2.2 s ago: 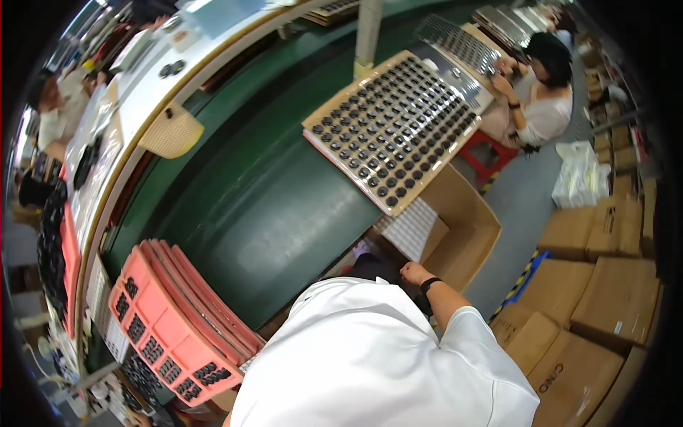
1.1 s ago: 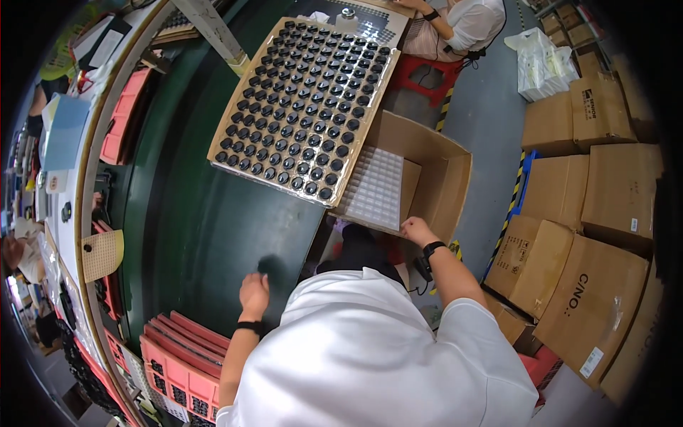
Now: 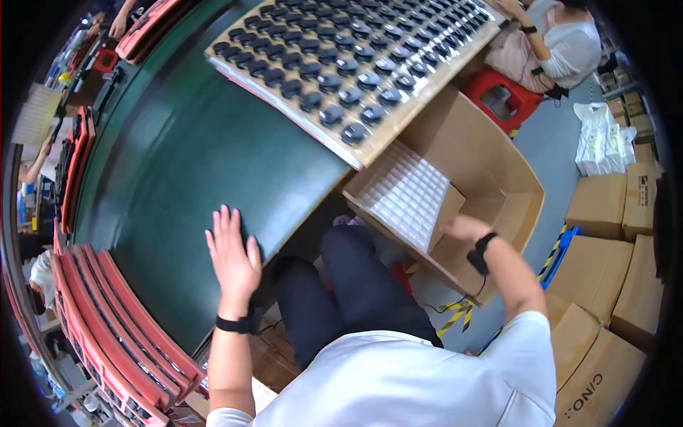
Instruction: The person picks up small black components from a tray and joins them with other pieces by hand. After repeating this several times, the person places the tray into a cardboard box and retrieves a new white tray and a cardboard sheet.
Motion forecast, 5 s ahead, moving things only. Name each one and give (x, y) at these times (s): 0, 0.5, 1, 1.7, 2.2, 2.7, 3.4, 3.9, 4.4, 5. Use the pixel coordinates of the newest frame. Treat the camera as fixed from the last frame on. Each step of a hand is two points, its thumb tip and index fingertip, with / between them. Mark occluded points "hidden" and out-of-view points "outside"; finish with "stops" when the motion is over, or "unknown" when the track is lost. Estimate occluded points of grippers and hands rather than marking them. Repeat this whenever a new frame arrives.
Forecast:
white plastic compartment tray: (399, 192) (397, 196) (399, 183) (394, 196) (394, 196) (394, 196) (394, 196) (398, 194) (417, 193) (466, 239)
brown cardboard sheet: (448, 208) (448, 208) (448, 208) (448, 208) (448, 208) (448, 208) (455, 192) (467, 181) (458, 213) (536, 302)
left hand: (251, 240)/(236, 211) (240, 241)/(229, 212) (241, 245)/(226, 216) (232, 247)/(209, 220) (225, 265)/(205, 238) (250, 233)/(231, 208) (250, 245)/(221, 217) (255, 233)/(239, 203) (258, 234)/(236, 208) (262, 220)/(239, 197)
right hand: (443, 231)/(446, 230) (439, 204)/(441, 204) (450, 217)/(450, 221) (420, 256)/(420, 257) (424, 251)/(430, 252) (429, 244)/(438, 251) (439, 235)/(438, 242) (429, 216)/(427, 216) (451, 213)/(446, 209) (534, 267)/(522, 250)

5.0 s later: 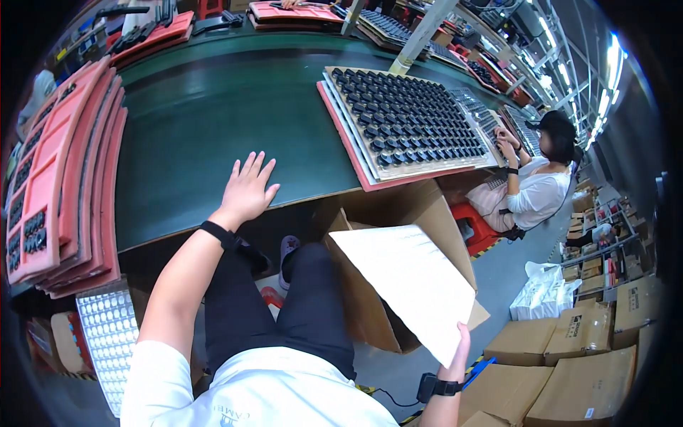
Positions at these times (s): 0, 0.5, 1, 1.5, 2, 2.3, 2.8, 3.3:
white plastic compartment tray: (411, 280) (485, 335) (480, 265) (252, 157) (254, 202) (266, 203) (316, 154) (304, 144)
brown cardboard sheet: (470, 312) (446, 280) (390, 130) (124, 137) (151, 197) (158, 205) (188, 214) (195, 224)
left hand: (275, 185)/(272, 160) (272, 187)/(269, 164) (234, 223)/(238, 206) (146, 273)/(159, 258) (161, 268)/(170, 259) (176, 266)/(183, 254) (164, 268)/(180, 250) (161, 273)/(178, 250)
right hand: (461, 324)/(450, 314) (493, 406)/(504, 395) (500, 351)/(506, 334) (339, 226)/(325, 203) (340, 224)/(332, 207) (360, 219)/(354, 209) (418, 198)/(409, 190) (416, 155)/(404, 147)

